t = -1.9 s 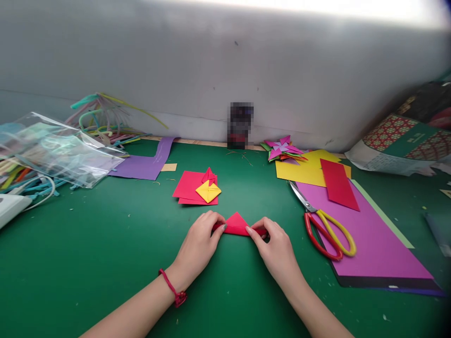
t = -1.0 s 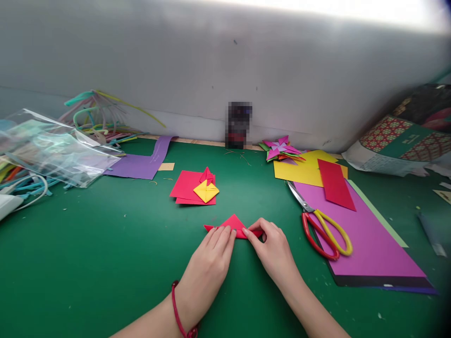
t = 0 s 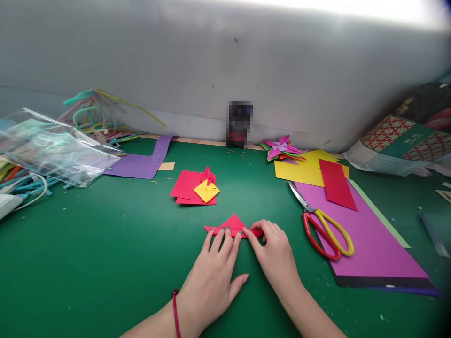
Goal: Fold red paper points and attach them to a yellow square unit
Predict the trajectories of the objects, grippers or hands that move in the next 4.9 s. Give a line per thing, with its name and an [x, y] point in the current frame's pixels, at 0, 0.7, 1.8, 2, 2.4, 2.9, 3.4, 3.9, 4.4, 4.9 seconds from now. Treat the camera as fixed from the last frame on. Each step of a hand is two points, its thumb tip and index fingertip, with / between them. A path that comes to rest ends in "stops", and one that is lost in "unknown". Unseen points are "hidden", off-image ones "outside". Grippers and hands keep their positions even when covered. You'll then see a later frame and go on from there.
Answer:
left hand: [250, 273]/[244, 237] [251, 273]/[244, 235] [250, 275]/[239, 237] [249, 275]/[239, 237] [243, 272]/[241, 237] [244, 271]/[239, 236] [244, 271]/[237, 237] [247, 273]/[239, 237] [245, 271]/[237, 237] [246, 271]/[233, 236]
right hand: [249, 230]/[254, 235] [249, 228]/[255, 235] [251, 229]/[253, 234] [253, 240]/[246, 226] [243, 255]/[238, 232] [239, 256]/[239, 232] [241, 256]/[239, 233] stops

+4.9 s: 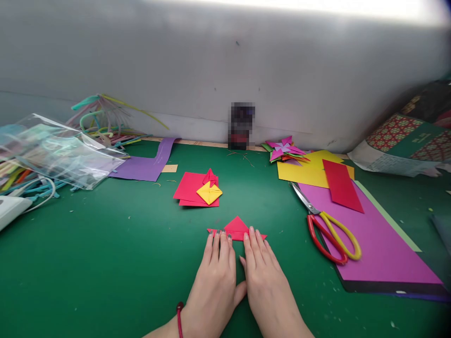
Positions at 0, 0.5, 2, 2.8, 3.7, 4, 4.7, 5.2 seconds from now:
right hand: [247, 258]/[243, 236] [245, 258]/[244, 236] [244, 261]/[237, 237] [246, 259]/[243, 236] [250, 264]/[239, 237] [249, 265]/[239, 239] [238, 267]/[239, 241] [236, 268]/[241, 240]

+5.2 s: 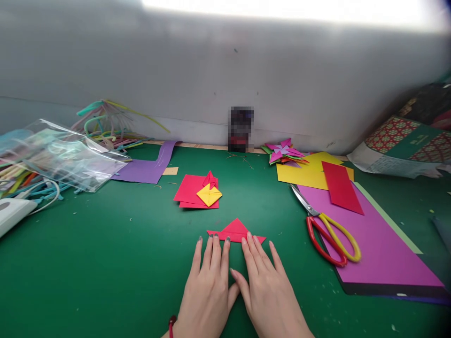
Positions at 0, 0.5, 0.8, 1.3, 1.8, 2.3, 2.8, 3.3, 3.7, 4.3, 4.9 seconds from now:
red folded paper triangle: [236, 231] [237, 231] [237, 231] [236, 231] [237, 231] [237, 231] [237, 230] [237, 231] [238, 233] [225, 209] [243, 231]
left hand: [243, 278]/[233, 245] [242, 275]/[229, 245] [243, 281]/[230, 248] [241, 279]/[229, 247] [241, 280]/[233, 250] [244, 280]/[234, 245] [240, 279]/[242, 244] [240, 280]/[240, 244] [227, 242]/[232, 241] [229, 221]/[229, 217] [235, 224]/[238, 237]
right hand: [235, 270]/[240, 242] [237, 268]/[240, 242] [235, 271]/[240, 242] [237, 269]/[240, 242] [237, 268]/[240, 242] [242, 266]/[239, 243] [241, 267]/[239, 241] [248, 263]/[241, 242] [256, 236]/[247, 232] [270, 215]/[257, 210] [249, 233]/[244, 233]

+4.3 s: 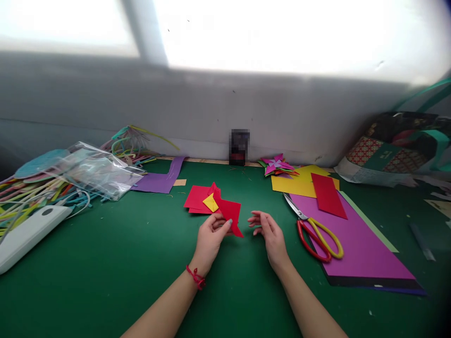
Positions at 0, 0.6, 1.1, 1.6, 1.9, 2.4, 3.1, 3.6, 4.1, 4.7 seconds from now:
red folded paper triangle: [228, 212] [243, 230] [250, 222] [248, 222] [246, 220] [237, 220] [236, 216] [239, 218] [244, 220] [246, 223]
left hand: [232, 221]/[231, 219] [236, 224]/[239, 236] [229, 219]/[232, 224] [190, 199]/[190, 190] [225, 213]/[227, 200] [238, 221]/[240, 226] [223, 211]/[231, 234] [226, 214]/[237, 235] [235, 218]/[244, 240] [247, 235]/[252, 239]
right hand: [264, 217]/[255, 213] [248, 231]/[244, 231] [254, 223]/[250, 223] [250, 222]/[247, 224] [249, 222]/[247, 224] [245, 227]/[241, 231] [249, 220]/[246, 221] [248, 220]/[246, 230] [250, 219]/[252, 228] [255, 217]/[255, 222]

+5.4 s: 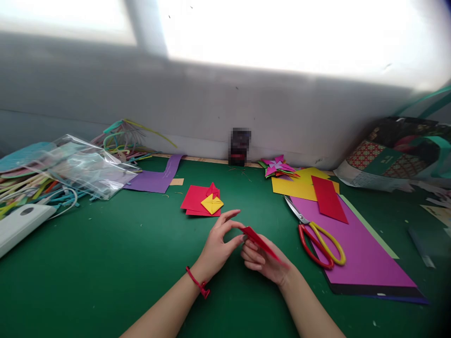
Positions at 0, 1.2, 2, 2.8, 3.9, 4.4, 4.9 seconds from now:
red folded paper triangle: [259, 242] [237, 238] [238, 226] [233, 232] [231, 223] [236, 222] [239, 217]
left hand: [243, 234]/[246, 226] [236, 222]/[236, 228] [242, 230]/[244, 225] [236, 227]/[237, 224] [237, 226]/[233, 225] [233, 219]/[240, 222] [242, 227]/[242, 226]
right hand: [249, 231]/[255, 250] [242, 236]/[242, 237] [249, 231]/[245, 220] [247, 240]/[237, 238] [242, 231]/[242, 232] [247, 225]/[250, 228] [249, 225]/[252, 227]

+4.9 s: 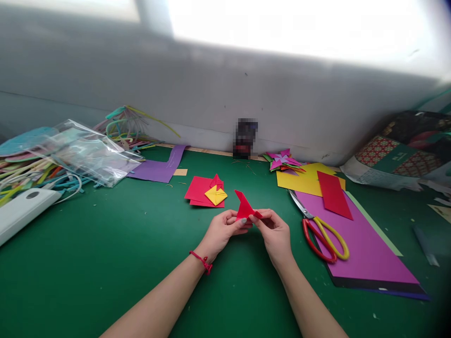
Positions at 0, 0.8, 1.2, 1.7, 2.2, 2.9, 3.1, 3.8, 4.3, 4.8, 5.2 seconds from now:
red folded paper triangle: [245, 208] [244, 209] [248, 208] [248, 208] [248, 209] [250, 210] [250, 210] [249, 212] [242, 225] [246, 220] [246, 221]
left hand: [247, 219]/[247, 218] [243, 216]/[246, 216] [244, 216]/[252, 217] [246, 217]/[253, 217] [244, 217]/[251, 218] [244, 218]/[251, 218] [242, 214]/[252, 218] [245, 219]/[251, 232] [246, 217]/[250, 228] [251, 229]/[256, 227] [251, 234]/[259, 237]
right hand: [254, 217]/[257, 219] [254, 218]/[256, 219] [258, 218]/[260, 219] [256, 219]/[260, 221] [256, 218]/[258, 220] [257, 216]/[261, 220] [258, 216]/[261, 219] [259, 219]/[260, 217] [256, 229]/[255, 230] [258, 221]/[256, 220] [257, 220]/[256, 217]

